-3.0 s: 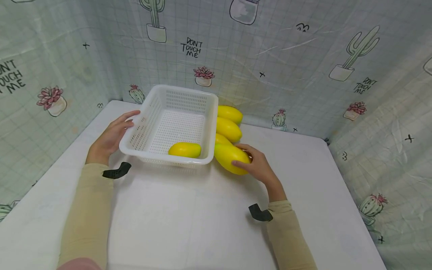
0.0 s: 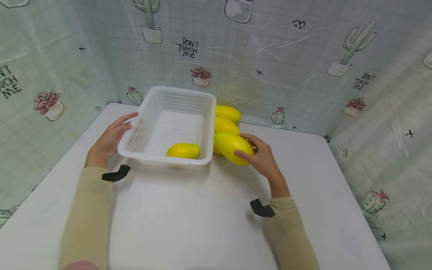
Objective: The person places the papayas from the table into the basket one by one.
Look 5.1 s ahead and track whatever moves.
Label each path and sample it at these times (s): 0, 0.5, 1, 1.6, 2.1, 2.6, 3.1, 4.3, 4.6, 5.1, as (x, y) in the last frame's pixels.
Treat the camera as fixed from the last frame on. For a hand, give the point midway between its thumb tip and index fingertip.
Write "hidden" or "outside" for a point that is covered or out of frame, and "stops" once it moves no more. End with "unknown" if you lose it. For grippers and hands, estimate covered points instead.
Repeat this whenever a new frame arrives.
large yellow papaya with green tip: (234, 149) (230, 143) (227, 141) (223, 140) (220, 138) (216, 136) (215, 135) (210, 131) (206, 131) (203, 131)
right hand: (237, 143) (233, 139) (231, 137) (227, 135) (224, 133) (221, 131) (218, 131) (213, 127) stops

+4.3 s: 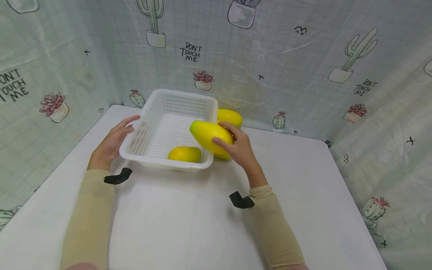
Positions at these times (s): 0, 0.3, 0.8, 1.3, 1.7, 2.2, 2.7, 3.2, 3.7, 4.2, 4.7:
large yellow papaya with green tip: (211, 137) (208, 137) (204, 137) (202, 139) (201, 139) (197, 139) (194, 139) (191, 141) (180, 119) stops
right hand: (214, 130) (213, 129) (213, 131) (213, 131) (213, 131) (212, 129) (208, 129) (204, 130) (208, 131) (215, 132) (219, 133)

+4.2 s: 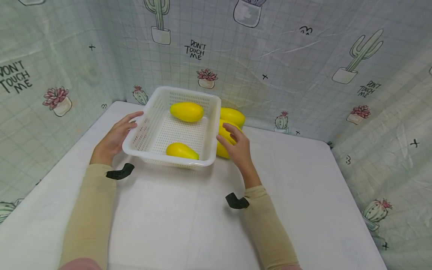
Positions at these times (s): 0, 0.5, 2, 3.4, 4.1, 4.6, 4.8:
right hand: (219, 130) (223, 131) (230, 138) (232, 145) stops

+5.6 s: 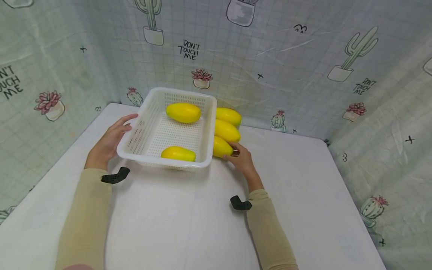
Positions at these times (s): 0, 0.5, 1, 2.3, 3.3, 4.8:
yellow papaya with green tip: (219, 147) (220, 147) (221, 145) (231, 133) (227, 131) (221, 130)
right hand: (224, 149) (224, 149) (226, 148) (238, 137) (234, 135) (229, 135)

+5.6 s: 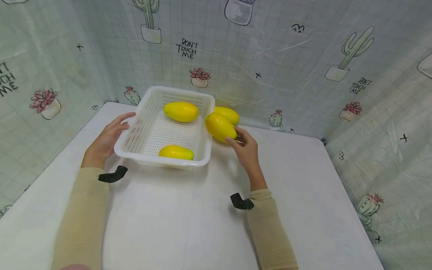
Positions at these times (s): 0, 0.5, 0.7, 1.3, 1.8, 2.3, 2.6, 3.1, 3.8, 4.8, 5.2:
yellow papaya with green tip: (220, 127) (217, 128) (216, 128) (212, 129) (208, 127) (204, 127) (202, 126) (200, 127) (196, 134) (187, 134) (187, 134)

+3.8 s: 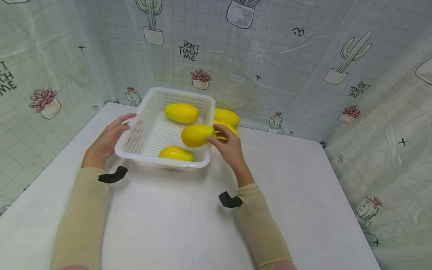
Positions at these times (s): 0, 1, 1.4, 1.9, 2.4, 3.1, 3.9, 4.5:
yellow papaya with green tip: (197, 136) (188, 136) stops
right hand: (209, 131) (219, 130) (222, 132) (225, 133) (227, 133) (230, 134) stops

